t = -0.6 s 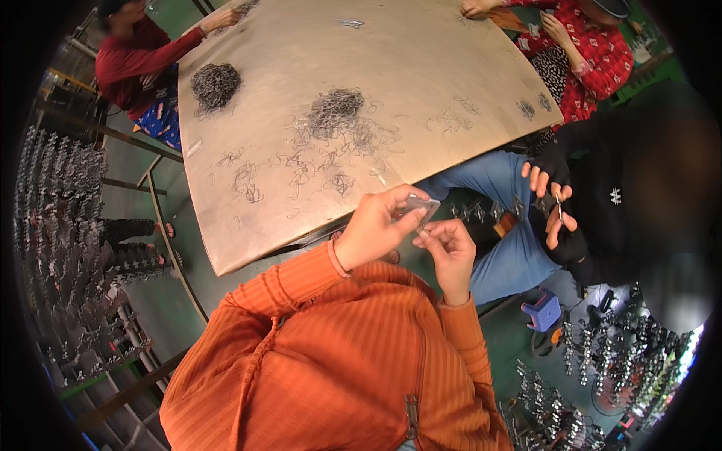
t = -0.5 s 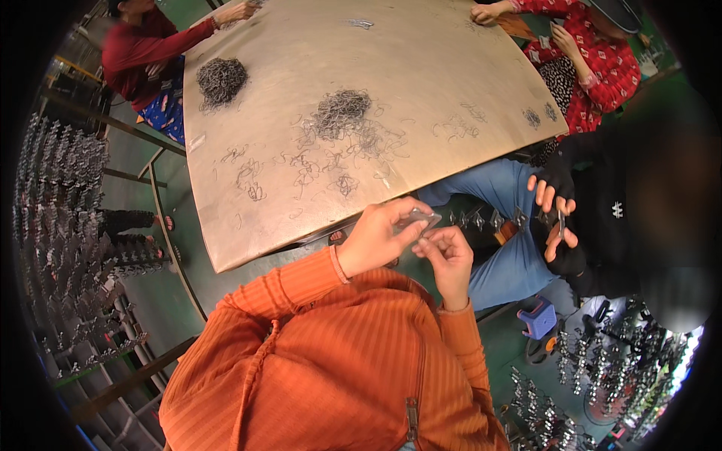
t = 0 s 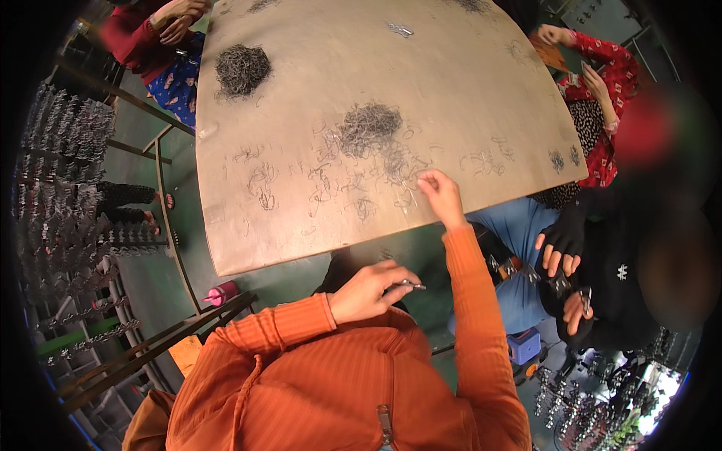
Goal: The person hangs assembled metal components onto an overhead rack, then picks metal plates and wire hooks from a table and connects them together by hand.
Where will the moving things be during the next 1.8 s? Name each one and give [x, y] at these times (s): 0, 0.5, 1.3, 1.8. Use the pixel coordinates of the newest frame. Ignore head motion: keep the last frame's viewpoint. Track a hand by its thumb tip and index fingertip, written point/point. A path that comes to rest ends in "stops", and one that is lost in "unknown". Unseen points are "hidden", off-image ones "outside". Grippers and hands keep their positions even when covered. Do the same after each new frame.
diamond-shaped metal plate: [413, 284] [400, 279] [426, 280] [453, 295]
small curved wire hook: hidden hidden [449, 194] [473, 290]
left hand: [407, 289]/[415, 283] [397, 285]/[405, 279] [422, 285]/[427, 277] [446, 296]/[451, 287]
right hand: [421, 182]/[422, 181] [409, 162]/[409, 159] [451, 189]/[460, 183] [471, 302]/[482, 299]

